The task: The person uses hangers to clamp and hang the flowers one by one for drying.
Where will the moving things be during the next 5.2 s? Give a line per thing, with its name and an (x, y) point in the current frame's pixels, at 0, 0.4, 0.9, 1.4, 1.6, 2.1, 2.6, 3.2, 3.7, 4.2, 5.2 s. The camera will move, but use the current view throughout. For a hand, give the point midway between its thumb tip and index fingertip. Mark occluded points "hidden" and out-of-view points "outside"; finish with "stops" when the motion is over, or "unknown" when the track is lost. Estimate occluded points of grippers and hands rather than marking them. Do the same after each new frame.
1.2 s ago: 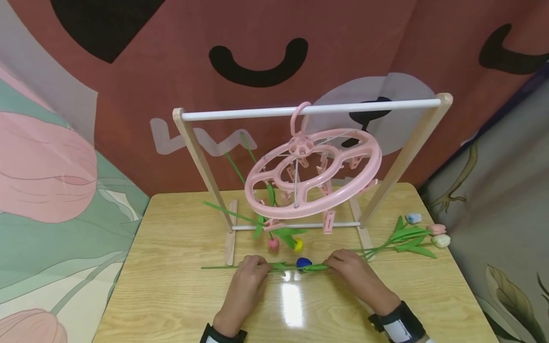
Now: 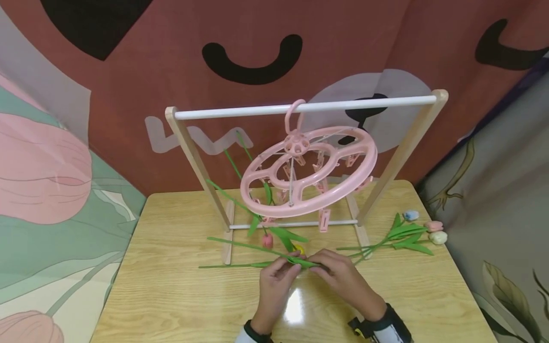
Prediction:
pink round clip hanger: (305, 166) (305, 166) (306, 165) (305, 165) (303, 167) (301, 169) (300, 170) (299, 168) (299, 169) (298, 169) (303, 177)
light blue tulip: (273, 252) (276, 255) (273, 248) (272, 245) (273, 242) (271, 238) (268, 236) (267, 235) (266, 235) (265, 234) (248, 228)
left hand: (303, 262) (299, 264) (293, 262) (292, 260) (292, 258) (290, 253) (292, 251) (291, 251) (290, 253) (287, 253) (267, 243)
right hand: (309, 268) (323, 250) (327, 211) (323, 213) (321, 222) (309, 241) (303, 246) (303, 244) (350, 212) (356, 181) (332, 216)

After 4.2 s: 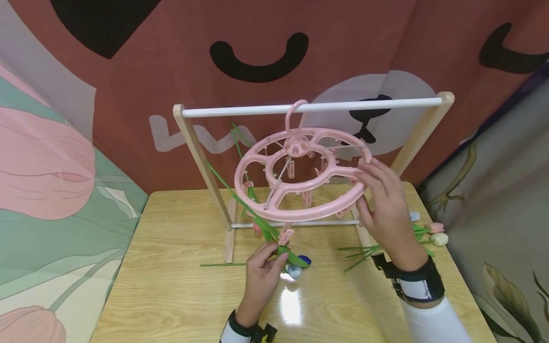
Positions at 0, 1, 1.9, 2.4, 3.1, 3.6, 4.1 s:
light blue tulip: (268, 232) (249, 225) (242, 216) (245, 210) (253, 212) stops
dark blue tulip: (249, 264) (249, 264) (249, 264) (249, 264) (259, 263) (260, 264) (260, 273)
left hand: (290, 252) (270, 241) (261, 230) (261, 229) (255, 238) (250, 267) (268, 279)
right hand: (360, 181) (337, 215) (330, 225) (338, 254) (291, 259) (289, 264) (299, 267)

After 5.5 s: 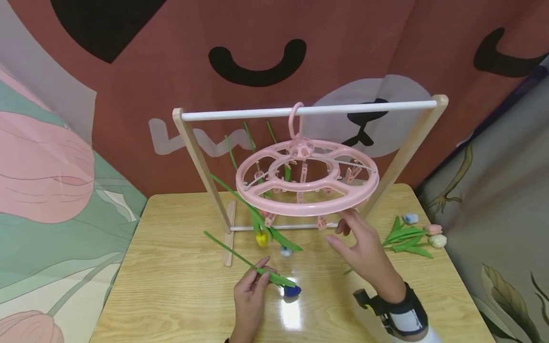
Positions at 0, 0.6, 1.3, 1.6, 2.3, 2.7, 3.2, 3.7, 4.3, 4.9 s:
pink round clip hanger: (305, 173) (305, 173) (299, 175) (301, 176) (300, 175) (297, 176) (305, 182) (299, 184) (298, 179) (299, 179)
dark blue tulip: (259, 270) (271, 257) (281, 244) (283, 245) (278, 242) (265, 234) (255, 235) (247, 226) (248, 221) (259, 219)
left hand: (270, 267) (285, 267) (297, 253) (300, 251) (296, 250) (287, 249) (272, 243) (259, 235) (257, 230) (262, 233)
right hand: (331, 224) (325, 216) (309, 240) (307, 243) (362, 215) (357, 204) (357, 221) (335, 235) (356, 228) (407, 231)

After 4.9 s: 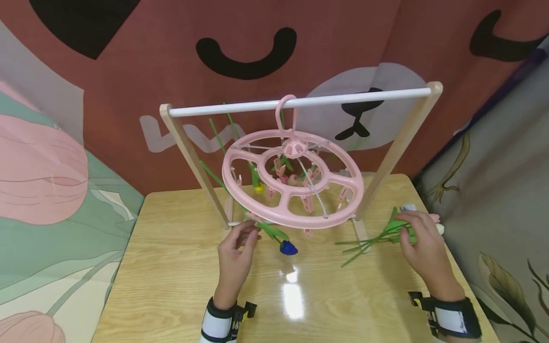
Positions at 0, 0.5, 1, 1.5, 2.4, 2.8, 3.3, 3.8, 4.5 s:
light blue tulip: (383, 234) (383, 234) (386, 230) (384, 232) (367, 239) (358, 246) (333, 251) (320, 254) (287, 257)
left hand: (258, 228) (281, 262) (315, 272) (322, 271) (326, 264) (315, 262) (296, 260) (285, 261) (310, 258)
right hand: (403, 222) (400, 233) (373, 244) (363, 246) (334, 257) (337, 253) (362, 248) (359, 256) (324, 267)

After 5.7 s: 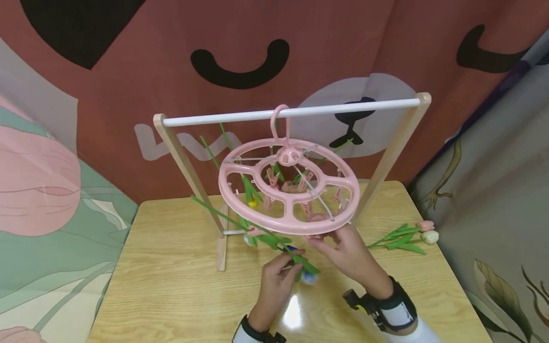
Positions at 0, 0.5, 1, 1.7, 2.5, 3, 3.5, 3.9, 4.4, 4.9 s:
light blue tulip: (280, 247) (279, 244) (278, 244) (274, 245) (260, 244) (242, 233) (239, 234) (237, 233) (233, 227) (252, 239)
left hand: (307, 261) (304, 255) (305, 251) (302, 251) (287, 255) (269, 246) (257, 241) (256, 240) (256, 241) (266, 258)
right hand: (310, 232) (310, 240) (306, 240) (331, 240) (338, 225) (326, 243) (314, 244) (329, 243) (372, 243) (362, 248)

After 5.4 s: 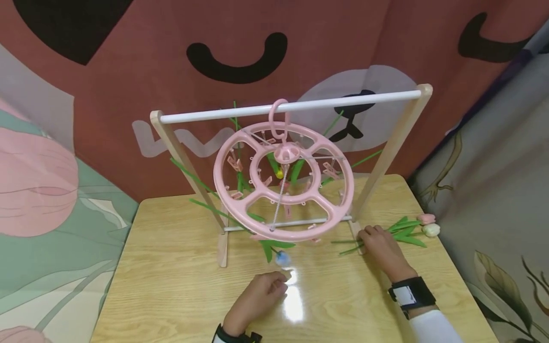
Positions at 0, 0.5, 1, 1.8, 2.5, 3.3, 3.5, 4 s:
white tulip: (395, 237) (402, 238) (404, 251) (374, 251) (370, 256) (358, 250) (355, 251) (337, 253)
left hand: (291, 285) (328, 285) (343, 256) (329, 254) (321, 264) (348, 258) (346, 256) (328, 249)
right hand: (366, 240) (365, 241) (358, 246) (362, 249) (377, 254) (350, 258) (344, 260) (335, 244)

